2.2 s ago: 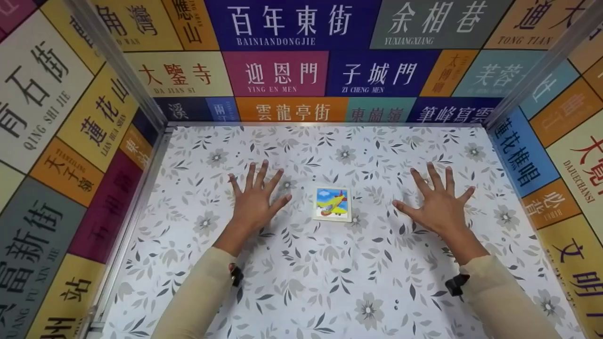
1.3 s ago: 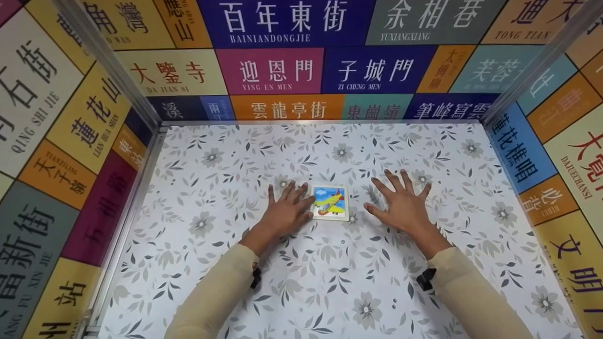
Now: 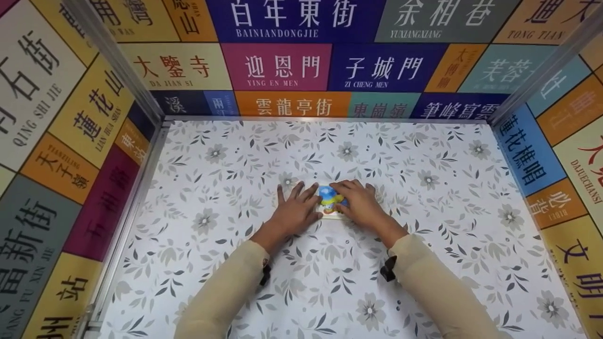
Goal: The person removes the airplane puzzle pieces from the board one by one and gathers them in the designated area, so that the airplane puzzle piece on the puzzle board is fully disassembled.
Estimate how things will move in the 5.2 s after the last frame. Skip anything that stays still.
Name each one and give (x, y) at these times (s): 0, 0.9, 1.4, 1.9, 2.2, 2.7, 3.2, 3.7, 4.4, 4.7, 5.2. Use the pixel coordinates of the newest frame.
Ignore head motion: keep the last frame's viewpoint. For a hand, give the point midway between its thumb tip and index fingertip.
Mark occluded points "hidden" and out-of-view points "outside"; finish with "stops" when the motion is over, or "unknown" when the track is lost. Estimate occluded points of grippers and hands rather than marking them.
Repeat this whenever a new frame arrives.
blue puzzle piece with cloud: (323, 190) (323, 190) (323, 190) (323, 190) (323, 190) (323, 190) (323, 192) (323, 191) (332, 191) (345, 188) (364, 192)
right hand: (337, 191) (330, 186) (329, 187) (330, 189) (331, 191) (331, 193) (329, 190) (328, 187) (338, 186) (350, 186) (373, 186)

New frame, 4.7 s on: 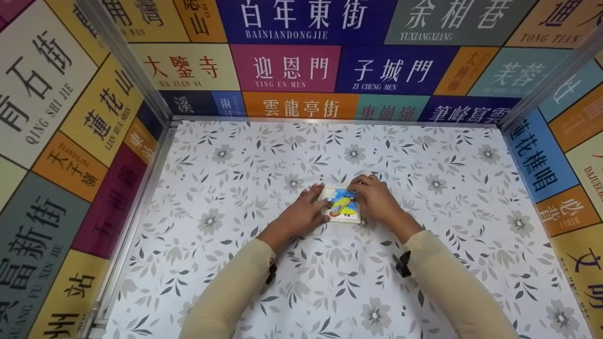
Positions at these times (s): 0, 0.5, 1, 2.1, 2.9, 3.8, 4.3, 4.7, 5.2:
blue puzzle piece with cloud: (351, 191) (370, 196) (382, 194) stops
right hand: (356, 189) (380, 189) (389, 188) (391, 189) (381, 185) (349, 188) (344, 189) stops

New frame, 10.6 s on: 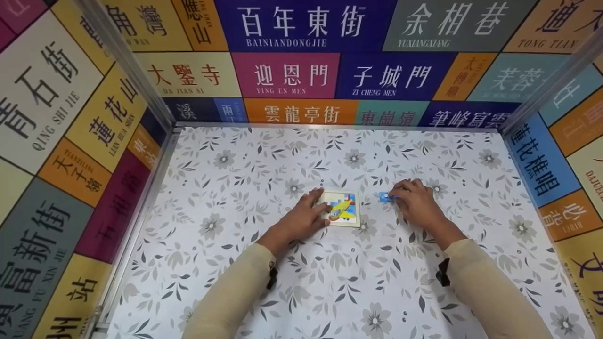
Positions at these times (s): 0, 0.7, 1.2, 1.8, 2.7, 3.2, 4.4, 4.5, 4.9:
right hand: (397, 194) (405, 195) (406, 195) (400, 193) (354, 195) (352, 195) stops

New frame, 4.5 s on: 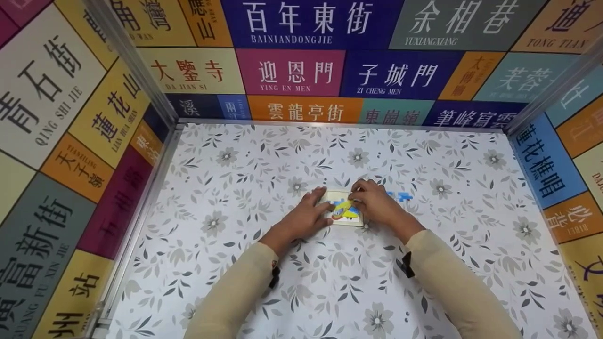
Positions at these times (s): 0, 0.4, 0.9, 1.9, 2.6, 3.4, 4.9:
airplane tail puzzle piece: (354, 197) (354, 197) (359, 195) (394, 196) (417, 197) stops
right hand: (356, 197) (355, 198) (360, 196) (397, 196) (421, 196) (425, 197) (420, 193)

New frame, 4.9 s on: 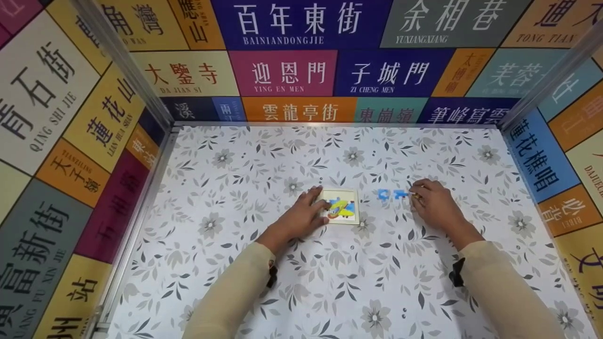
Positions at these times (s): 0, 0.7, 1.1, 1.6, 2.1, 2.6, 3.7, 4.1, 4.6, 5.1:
right hand: (415, 190) (381, 193) (362, 198) (343, 202) (333, 203) (331, 203) (331, 204) (330, 203) (332, 202) (334, 201)

